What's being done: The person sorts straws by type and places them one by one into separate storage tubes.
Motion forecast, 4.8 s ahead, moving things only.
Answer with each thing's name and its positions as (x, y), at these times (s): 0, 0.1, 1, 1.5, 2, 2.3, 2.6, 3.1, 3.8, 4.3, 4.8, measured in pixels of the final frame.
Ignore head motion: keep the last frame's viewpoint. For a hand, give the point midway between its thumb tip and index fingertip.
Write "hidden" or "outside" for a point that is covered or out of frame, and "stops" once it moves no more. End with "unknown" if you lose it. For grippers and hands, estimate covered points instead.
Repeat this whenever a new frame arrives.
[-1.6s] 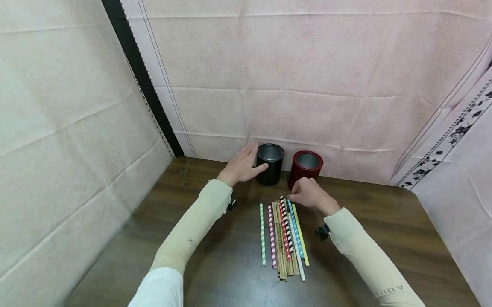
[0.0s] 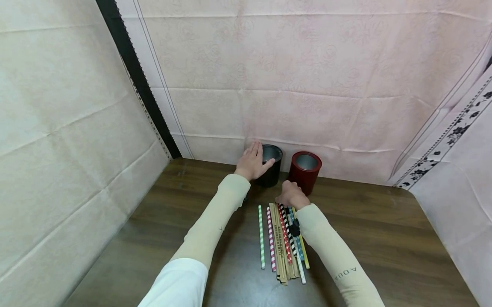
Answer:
black and white striped straw: (288, 228) (288, 228) (293, 224) (299, 211) (301, 183) (296, 160) (291, 145) (282, 134) (264, 153) stops
right hand: (277, 200) (277, 200) (283, 194) (288, 180) (293, 151) (293, 129) (290, 117) (284, 111) (286, 120) (291, 141) (297, 167)

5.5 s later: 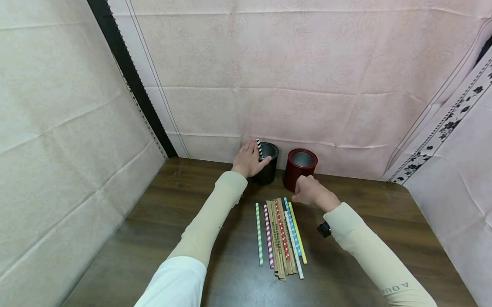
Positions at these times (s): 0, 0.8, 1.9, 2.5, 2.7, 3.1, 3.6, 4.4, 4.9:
yellow straw: (298, 232) (299, 231) (301, 230) (303, 225) (304, 222) (308, 214) (309, 192) (294, 156) (282, 131)
right hand: (296, 199) (295, 208) (291, 208) (294, 202) (296, 200) (297, 192) (298, 167) (294, 130) (286, 112)

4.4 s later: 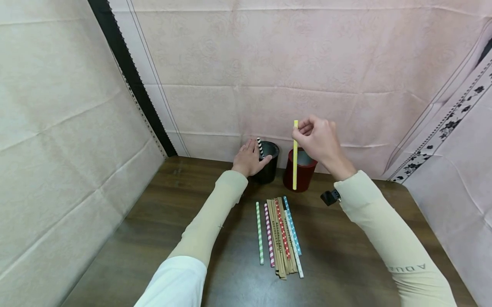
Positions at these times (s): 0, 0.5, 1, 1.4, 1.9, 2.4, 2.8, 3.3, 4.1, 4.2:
yellow straw: (295, 155) (283, 130) (277, 126) (273, 138) (274, 152) stops
right hand: (295, 130) (287, 111) (279, 109) (279, 116) (291, 130) (296, 153) (290, 174) (290, 198) (286, 206) (286, 206)

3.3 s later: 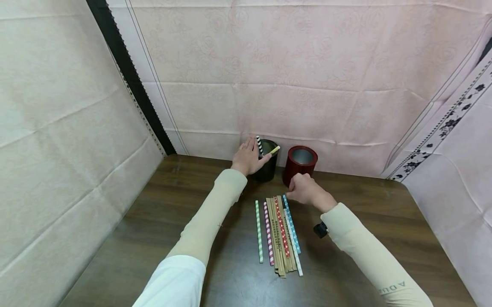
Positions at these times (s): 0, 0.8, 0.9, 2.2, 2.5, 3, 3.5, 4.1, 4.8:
blue patterned straw: (292, 223) (292, 223) (292, 223) (295, 223) (299, 219) (302, 201) (301, 175) (292, 130) (277, 121)
right hand: (290, 197) (285, 205) (285, 204) (287, 201) (290, 197) (293, 179) (294, 148) (294, 107) (281, 105)

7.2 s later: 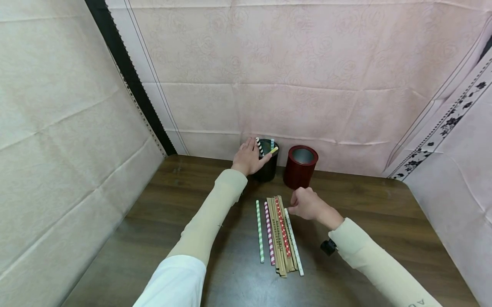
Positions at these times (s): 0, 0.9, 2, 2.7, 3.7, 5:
pale white patterned straw: (294, 241) (293, 241) (297, 234) (298, 194) (286, 121) (268, 137)
right hand: (287, 210) (286, 220) (290, 214) (292, 171) (289, 102) (271, 114)

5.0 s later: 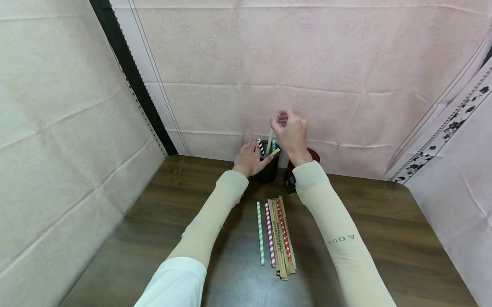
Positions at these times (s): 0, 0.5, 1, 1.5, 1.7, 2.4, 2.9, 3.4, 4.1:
pale white patterned straw: (271, 138) (262, 146) stops
right hand: (274, 115) (278, 121) (282, 137) (283, 174) (285, 190) (278, 210) (277, 212) (275, 212) (279, 210)

